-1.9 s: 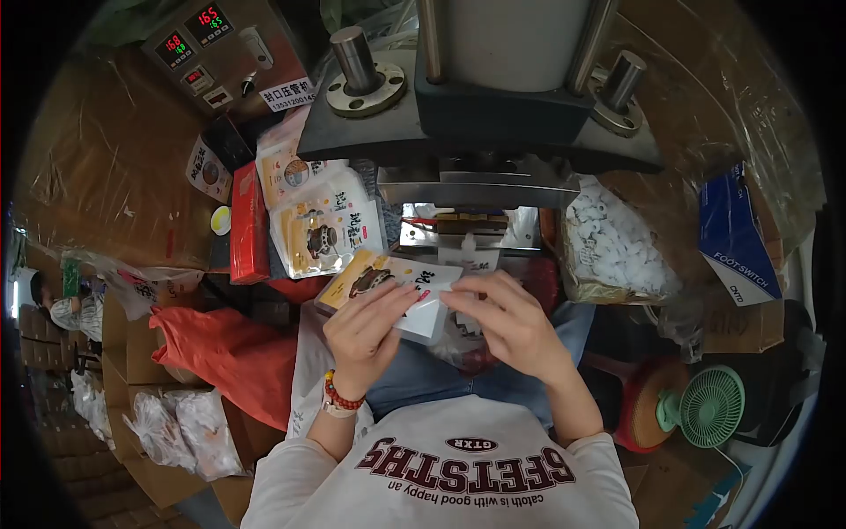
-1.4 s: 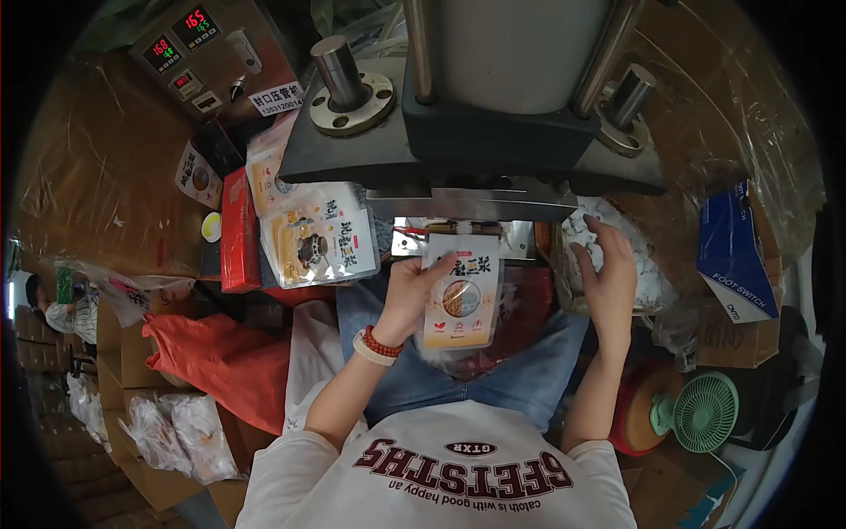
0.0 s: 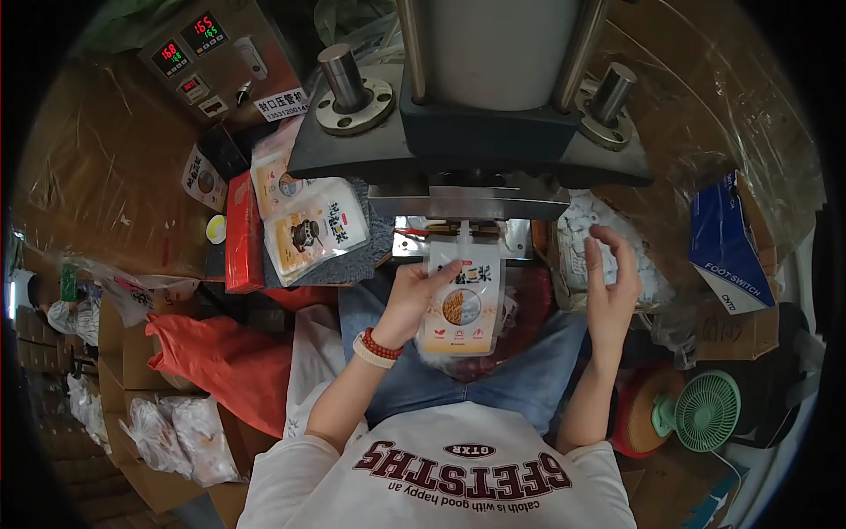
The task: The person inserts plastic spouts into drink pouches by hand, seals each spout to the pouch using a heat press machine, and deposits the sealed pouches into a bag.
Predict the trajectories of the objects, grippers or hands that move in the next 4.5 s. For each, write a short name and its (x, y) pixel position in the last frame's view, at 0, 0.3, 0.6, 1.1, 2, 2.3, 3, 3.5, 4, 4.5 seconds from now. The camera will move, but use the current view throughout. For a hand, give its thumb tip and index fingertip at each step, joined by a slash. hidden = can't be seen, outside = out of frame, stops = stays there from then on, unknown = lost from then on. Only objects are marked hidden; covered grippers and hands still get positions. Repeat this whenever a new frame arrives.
printed drink pouch: (315, 230) (315, 230) (319, 234) (393, 300) (461, 289) (458, 277) (458, 277) hidden hidden hidden
printed drink pouch: hidden hidden hidden (315, 232) (315, 232) (315, 232) (405, 315) (461, 285) (465, 274) hidden
printed drink pouch: hidden hidden hidden hidden hidden hidden (313, 230) (313, 230) (334, 247) (410, 320)
white plastic spout: (465, 233) (464, 238) (462, 242) (459, 253) hidden hidden hidden hidden hidden hidden
white plastic spout: hidden hidden hidden (501, 300) (465, 230) (465, 237) (463, 261) hidden hidden hidden
white plastic spout: hidden hidden hidden hidden hidden hidden hidden hidden (586, 238) (457, 332)
left hand: (457, 263)/(464, 274) (447, 245)/(452, 250) (377, 270)/(348, 229) (389, 326)/(400, 301) (458, 257)/(465, 263) (427, 245)/(408, 235) (402, 339)/(423, 316) (455, 250)/(462, 250) (378, 285)/(362, 246) (406, 342)/(427, 319)
right hand: (587, 248)/(597, 232) (578, 249)/(583, 236) (584, 257)/(587, 245) (505, 313)/(514, 299) (585, 248)/(594, 226) (573, 249)/(576, 236) (459, 334)/(457, 315) (575, 249)/(582, 235) (583, 249)/(587, 238) (458, 339)/(452, 306)

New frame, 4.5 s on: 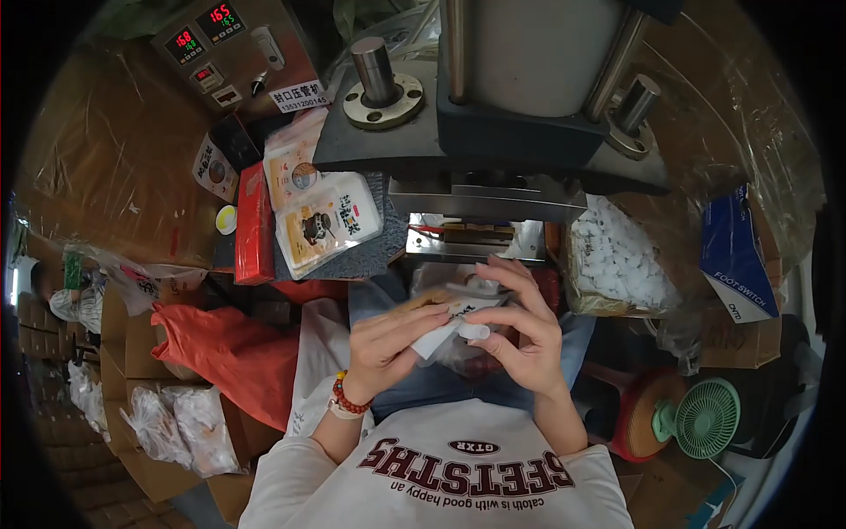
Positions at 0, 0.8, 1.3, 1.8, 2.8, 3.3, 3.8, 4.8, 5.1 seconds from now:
printed drink pouch: (430, 317) (475, 257) (475, 257) hidden hidden hidden hidden hidden hidden
printed drink pouch: (328, 224) (327, 219) (396, 300) (476, 294) (478, 274) hidden hidden hidden hidden
printed drink pouch: hidden hidden (343, 233) (343, 233) (405, 298) (470, 309) (476, 276) hidden hidden
printed drink pouch: hidden hidden hidden hidden (325, 224) (325, 224) (325, 224) (429, 308) (475, 304)
white plastic spout: hidden (595, 248) (447, 313) (483, 229) (481, 240) hidden hidden hidden hidden
white plastic spout: hidden hidden hidden hidden (475, 317) (486, 247) hidden hidden hidden
white plastic spout: hidden hidden hidden hidden hidden hidden hidden (483, 331) (483, 245)
left hand: (420, 339)/(444, 316) (394, 233)/(362, 201) (397, 323)/(416, 300) (471, 259)/(477, 268) (400, 322)/(421, 299) (473, 283)/(474, 299) (399, 228)/(356, 195) (422, 338)/(449, 320) (471, 282)/(475, 286)
right hand: (474, 337)/(470, 305) (592, 257)/(599, 243) (454, 333)/(453, 311) (580, 256)/(597, 237) (496, 329)/(492, 306) (570, 267)/(584, 238) (591, 248)/(596, 237) (487, 341)/(477, 319) (545, 277)/(560, 244)

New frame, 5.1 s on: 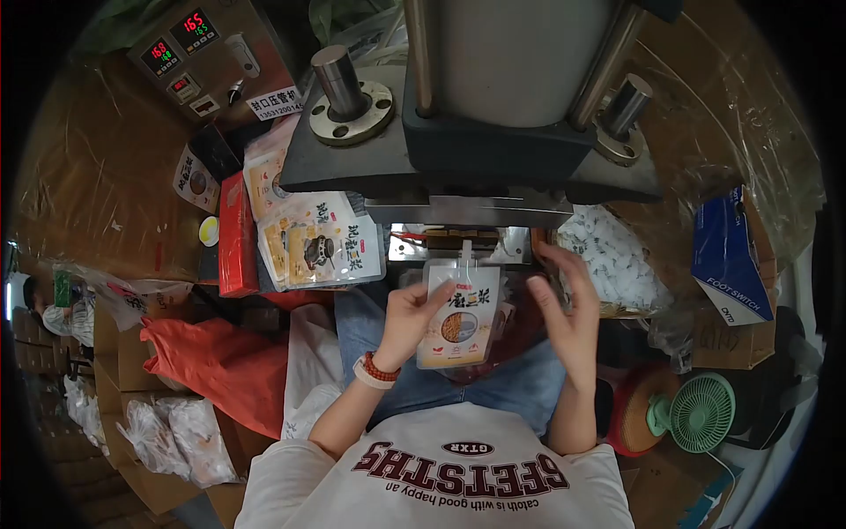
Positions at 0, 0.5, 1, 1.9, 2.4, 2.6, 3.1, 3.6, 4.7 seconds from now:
printed drink pouch: (459, 315) (461, 273) (461, 273) hidden hidden hidden hidden hidden hidden
printed drink pouch: (332, 250) (332, 250) (382, 306) (465, 287) (465, 287) (465, 287) hidden hidden hidden
printed drink pouch: hidden hidden (305, 236) (305, 236) (342, 299) (329, 269) (377, 314) (459, 302) (478, 315)
printed drink pouch: hidden hidden hidden hidden (329, 268) (329, 268) (329, 268) (329, 268) (314, 277)
white plastic spout: hidden hidden hidden hidden (456, 306) (437, 333) (438, 325) (460, 235) hidden
left hand: (455, 290)/(459, 293) (418, 264)/(397, 243) (380, 334)/(404, 306) (397, 242)/(359, 215) (358, 315)/(371, 291) (351, 284)/(354, 264) (382, 339)/(406, 315) (453, 260)/(461, 271) (341, 289)/(342, 264)
right hand: (531, 285)/(545, 251) (578, 254)/(581, 245) (472, 337)/(462, 322) (575, 256)/(580, 238) (482, 324)/(475, 303) (453, 346)/(442, 327) (456, 340)/(448, 313) (575, 262)/(590, 239) (479, 350)/(480, 330)

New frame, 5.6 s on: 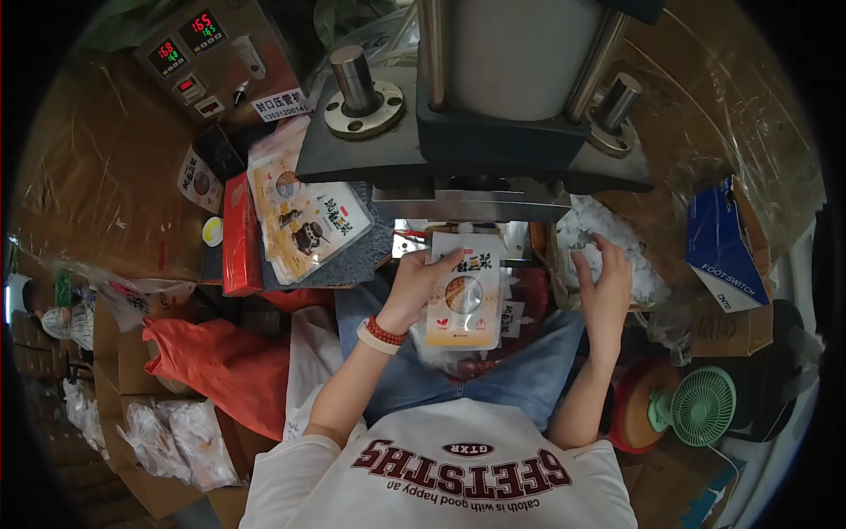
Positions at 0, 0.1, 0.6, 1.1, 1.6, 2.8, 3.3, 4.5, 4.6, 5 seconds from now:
printed drink pouch: (317, 231) (317, 231) (343, 278) (431, 370) (464, 289) (472, 308) hidden hidden hidden hidden
printed drink pouch: hidden hidden (310, 223) (310, 223) (310, 223) (334, 251) (387, 288) (464, 272) (464, 272) hidden
printed drink pouch: hidden hidden hidden hidden hidden hidden (332, 248) (345, 268) (356, 281) (418, 328)
white plastic spout: hidden hidden (532, 285) (468, 356) hidden hidden hidden hidden hidden hidden
white plastic spout: hidden hidden hidden hidden hidden (474, 330) (458, 319) hidden hidden hidden
white plastic spout: hidden hidden hidden hidden hidden hidden hidden (529, 279) (491, 304) (475, 337)
left hand: (460, 252)/(467, 256) (460, 249)/(467, 253) (363, 302)/(361, 276) (430, 362)/(443, 345) (456, 253)/(462, 255) (359, 291)/(366, 260) (381, 321)/(397, 298) (352, 296)/(357, 267) (353, 311)/(364, 285) (398, 348)/(425, 322)
right hand: (583, 254)/(591, 240) (575, 258)/(582, 247) (524, 296)/(533, 273) (471, 371)/(470, 343) (570, 257)/(573, 250) (477, 341)/(482, 325) (467, 331)/(466, 303) (533, 291)/(536, 266) (499, 314)/(503, 289) (477, 353)/(489, 325)

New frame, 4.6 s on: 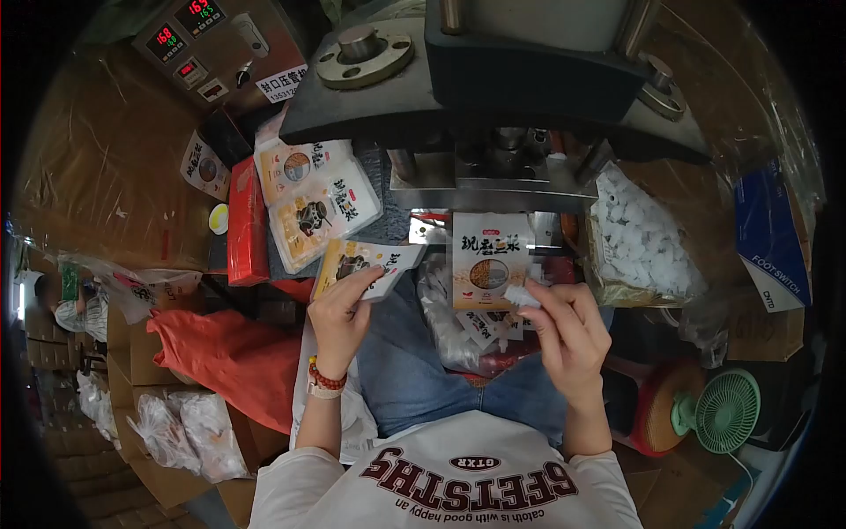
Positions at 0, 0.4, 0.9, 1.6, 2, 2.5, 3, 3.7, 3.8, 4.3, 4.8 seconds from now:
printed drink pouch: (366, 268) (435, 323) (491, 307) (486, 254) (486, 254) hidden hidden hidden hidden hidden hidden
printed drink pouch: (324, 214) (324, 214) (324, 214) (322, 214) (391, 293) (464, 321) (484, 306) (499, 264) (499, 264) hidden hidden
printed drink pouch: hidden hidden hidden hidden (329, 218) (329, 218) (329, 218) (342, 227) (354, 243) (424, 319) (492, 279)
white plastic spout: (521, 296) (502, 335) (507, 266) hidden hidden hidden hidden hidden hidden hidden hidden
white plastic spout: hidden hidden hidden (606, 214) (478, 307) (498, 315) (498, 258) hidden hidden hidden hidden
white plastic spout: hidden hidden hidden hidden hidden hidden hidden hidden hidden (479, 339) (493, 209)
left hand: (364, 301)/(376, 273) (413, 346)/(444, 317) (474, 318)/(477, 309) (376, 242)/(336, 204) (389, 320)/(409, 292) (458, 333)/(468, 317) (480, 304)/(480, 304) (364, 248)/(355, 217) (364, 282)/(372, 247) (403, 343)/(433, 315) (484, 254)/(490, 256)
right hand: (529, 308)/(534, 279) (503, 354)/(519, 322) (527, 297)/(537, 266) (603, 232)/(606, 220) (491, 322)/(485, 297) (535, 335)/(521, 304) (562, 275)/(571, 241) (602, 251)/(603, 235) (610, 246)/(611, 236) (489, 353)/(478, 332) (615, 232)/(620, 213)

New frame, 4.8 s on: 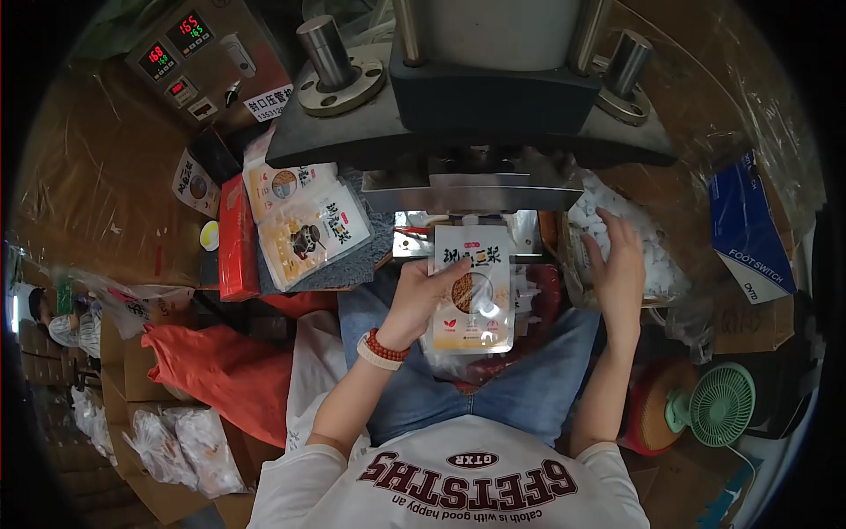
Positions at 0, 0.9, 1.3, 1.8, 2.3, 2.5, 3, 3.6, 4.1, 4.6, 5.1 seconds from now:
printed drink pouch: (315, 235) (376, 312) (431, 329) (403, 312) (315, 329) (318, 335) (391, 342) (383, 335) (388, 324) (466, 300) (469, 275)
white plastic spout: hidden (578, 270) (483, 328) hidden hidden hidden hidden hidden (452, 339) (468, 228) hidden
left hand: (464, 265)/(471, 267) (381, 336)/(396, 312) (423, 349)/(441, 329) (406, 336)/(429, 312) (271, 318)/(282, 302) (275, 326)/(286, 311) (368, 326)/(383, 319) (367, 345)/(376, 341) (388, 357)/(413, 331) (461, 268)/(467, 278) (376, 271)/(340, 232)
right hand: (593, 237)/(597, 218) (580, 289)/(585, 265) (478, 356)/(500, 340) (459, 345)/(470, 325) (408, 283)/(393, 281) (401, 307)/(392, 295) (420, 375)/(418, 367) (466, 310)/(465, 300) (471, 359)/(463, 334) (595, 247)/(605, 218) (595, 258)/(594, 246)

